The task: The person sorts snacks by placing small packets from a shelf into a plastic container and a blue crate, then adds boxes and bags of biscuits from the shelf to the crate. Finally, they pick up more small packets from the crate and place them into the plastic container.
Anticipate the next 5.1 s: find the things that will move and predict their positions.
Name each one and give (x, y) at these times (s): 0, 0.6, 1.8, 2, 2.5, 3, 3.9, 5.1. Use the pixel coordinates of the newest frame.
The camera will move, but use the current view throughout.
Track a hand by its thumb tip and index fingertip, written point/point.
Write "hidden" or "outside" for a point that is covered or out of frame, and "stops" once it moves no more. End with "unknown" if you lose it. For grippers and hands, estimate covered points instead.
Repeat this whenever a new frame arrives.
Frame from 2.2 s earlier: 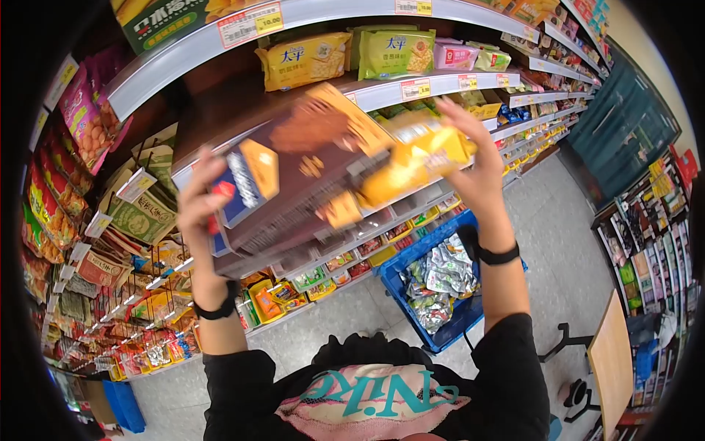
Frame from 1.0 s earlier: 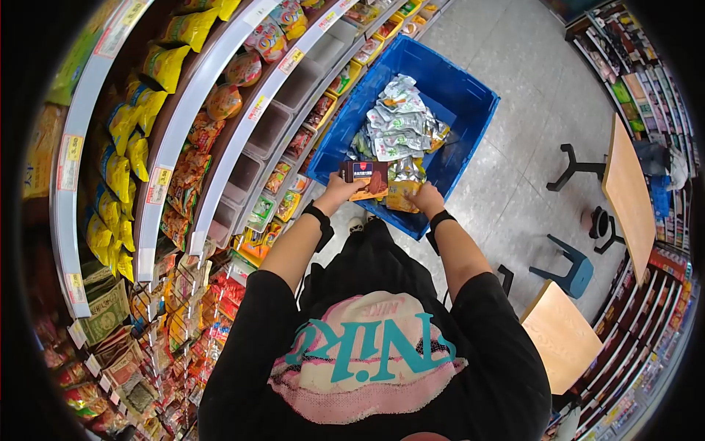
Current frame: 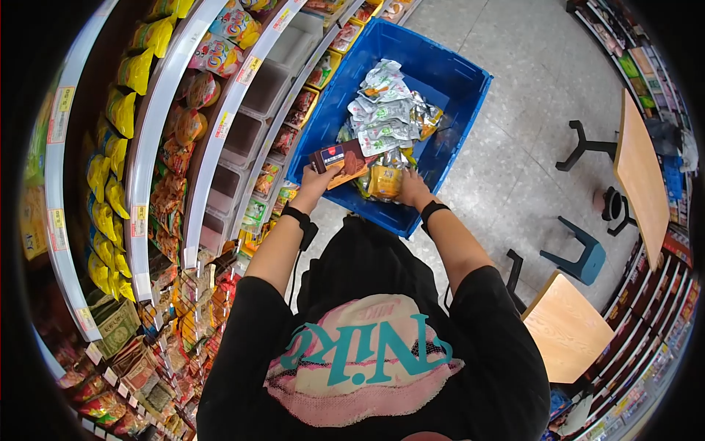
brown biscuit boxes: (340, 162) (328, 166) (362, 156) (386, 146) (419, 113) (430, 115) stops
yellow cracker pack: (386, 181) (381, 181) (418, 123) (427, 113) (447, 113) hidden hidden hidden
left hand: (340, 166)/(326, 163) (323, 165)/(314, 156) (362, 152)/(355, 147) (391, 143)/(383, 139) (430, 110)/(424, 115) (435, 134)/(435, 139) (62, 251)/(49, 240) unknown
right hand: (398, 196)/(405, 168) (393, 197)/(392, 165) (401, 128)/(415, 117) (422, 129)/(425, 125) (465, 171)/(461, 168) (451, 173)/(448, 169) (348, 186)/(350, 178) (73, 126)/(65, 92)

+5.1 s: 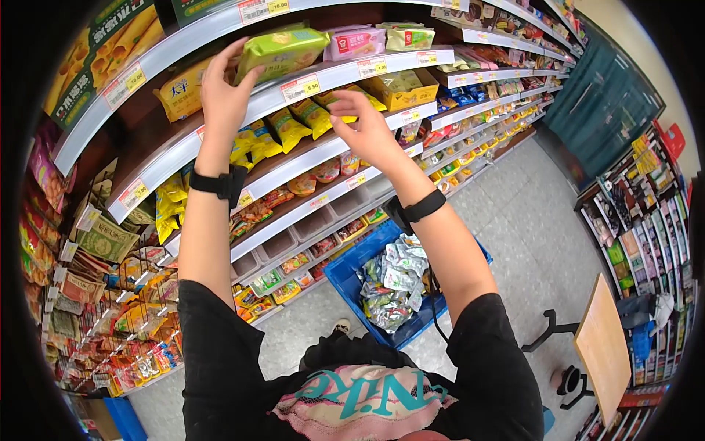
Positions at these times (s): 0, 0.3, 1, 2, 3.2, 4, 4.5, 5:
green cracker pack: (282, 52) (310, 75) (393, 207) (414, 281) (453, 269) stops
green cracker pack: hidden (269, 46) (282, 47) (388, 243) (397, 291) (458, 264) stops
yellow cracker packs: (184, 92) (184, 92) (184, 92) (184, 92) (184, 92) (184, 92) (184, 92) (202, 81)
left hand: (261, 65)/(248, 44) (269, 94)/(261, 63) (277, 60)/(260, 29) (382, 258)/(377, 236) (391, 288)/(384, 290) (355, 308)/(356, 306) (333, 193)/(335, 183) (180, 93)/(182, 87)
right hand: (333, 120)/(339, 95) (332, 109)/(370, 60) (405, 224)/(411, 201) (416, 282)/(417, 285) (400, 299)/(391, 300) (447, 271)/(450, 272) (430, 294)/(428, 295) (426, 298)/(423, 299)

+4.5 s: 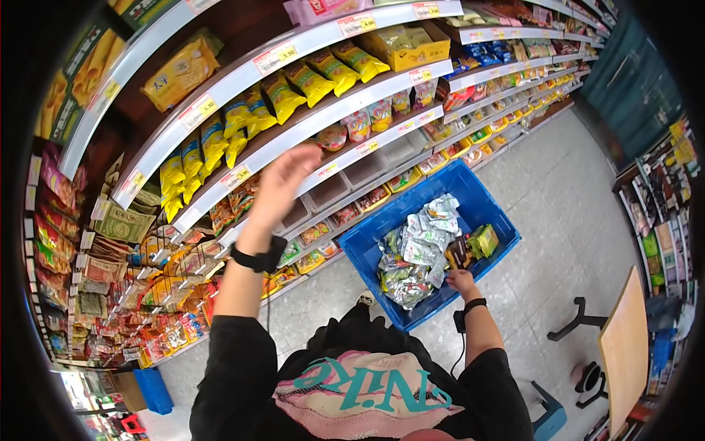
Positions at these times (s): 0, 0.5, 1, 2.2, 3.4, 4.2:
yellow cracker packs: (180, 73) (184, 68) (192, 64) (478, 246) (491, 238) (491, 238)
left hand: (313, 163)/(318, 152) (163, 86)/(167, 79) (182, 75)/(153, 76) (384, 283)/(385, 277) (313, 2)/outside (335, 11)/(295, 2)
right hand: (450, 271)/(448, 272) (444, 275)/(442, 277) (445, 279)/(443, 279) (482, 252)/(472, 254) (459, 284)/(455, 283) (455, 286)/(450, 286)

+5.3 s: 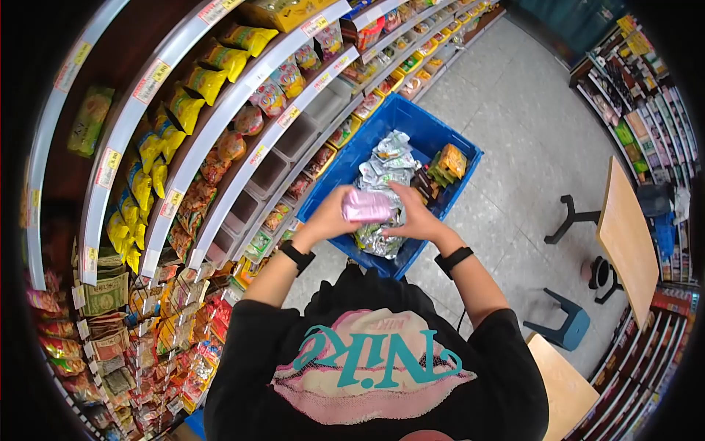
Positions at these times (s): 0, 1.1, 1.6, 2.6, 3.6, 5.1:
pink wafer packs: (368, 206) (420, 166) (426, 151) (426, 151) (426, 151) hidden
pale green wafer packs: hidden hidden hidden outside (383, 203) (420, 155)
left hand: (361, 225)/(356, 192) (341, 265)/(340, 257) (341, 240)/(341, 232) outside (375, 214)/(371, 181) (339, 256)/(339, 252)
right hand: (387, 234)/(392, 183) (411, 162)/(415, 167) (413, 180)/(413, 187) (437, 217)/(431, 217) (403, 218)/(413, 183) (420, 176)/(417, 180)

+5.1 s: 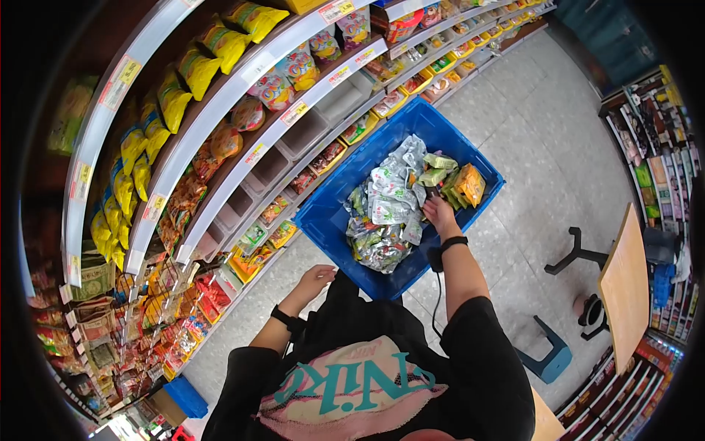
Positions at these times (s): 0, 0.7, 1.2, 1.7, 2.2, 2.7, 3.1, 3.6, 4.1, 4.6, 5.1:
green cracker pack: (72, 115) (72, 115) (72, 115) (72, 115) (72, 115) (68, 115) (75, 109) (60, 127) (61, 145) (219, 256) (365, 261)
left hand: (332, 274)/(332, 268) (331, 255)/(335, 248) (292, 241)/(300, 232) (221, 227)/(226, 210) (47, 199)/(43, 172) (50, 167)/(52, 152) (48, 149)/(57, 140) (49, 195)/(38, 183) (46, 210)/(39, 209) (134, 283)/(122, 285) (343, 255)/(348, 245)
right hand: (433, 195)/(428, 197) (414, 249)/(411, 248) (414, 265)/(413, 265) (414, 267)/(414, 266) (414, 265)/(414, 265) (415, 263)/(414, 264) (414, 262)/(413, 262) (414, 260)/(413, 261) (412, 262)/(412, 261) (402, 259)/(402, 252) (375, 278)/(379, 260)

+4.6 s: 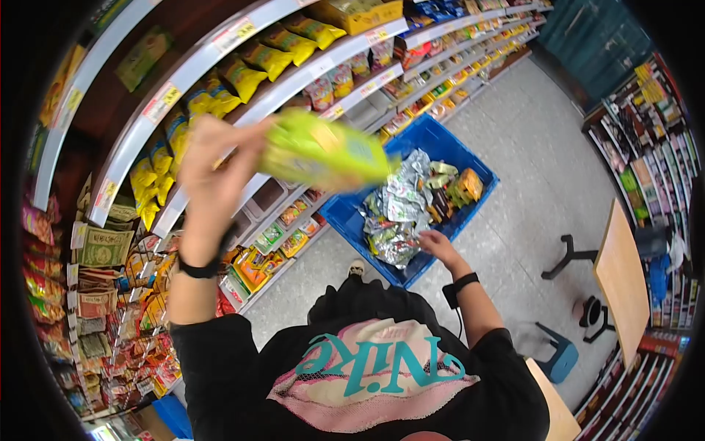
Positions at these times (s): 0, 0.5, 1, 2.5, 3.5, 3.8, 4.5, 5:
green cracker pack: (325, 152) (395, 227) (469, 184) (477, 180) stops
clear plastic container: (234, 230) (234, 230) (234, 230) (234, 230) (234, 230) (234, 230) (235, 231) (245, 242)
left hand: (256, 142)/(265, 124) (382, 213)/(386, 206) (352, 245)/(352, 240) (349, 250)/(352, 242) (292, 236)/(289, 228) (241, 254)/(233, 255) (228, 244)/(234, 242) (244, 264)/(247, 260)
right hand: (421, 237)/(419, 235) (405, 240)/(405, 231) (479, 183)/(468, 189) (429, 258)/(428, 256) (421, 273)/(423, 265) (424, 274)/(425, 263) (416, 285)/(423, 273) (388, 302)/(388, 293)

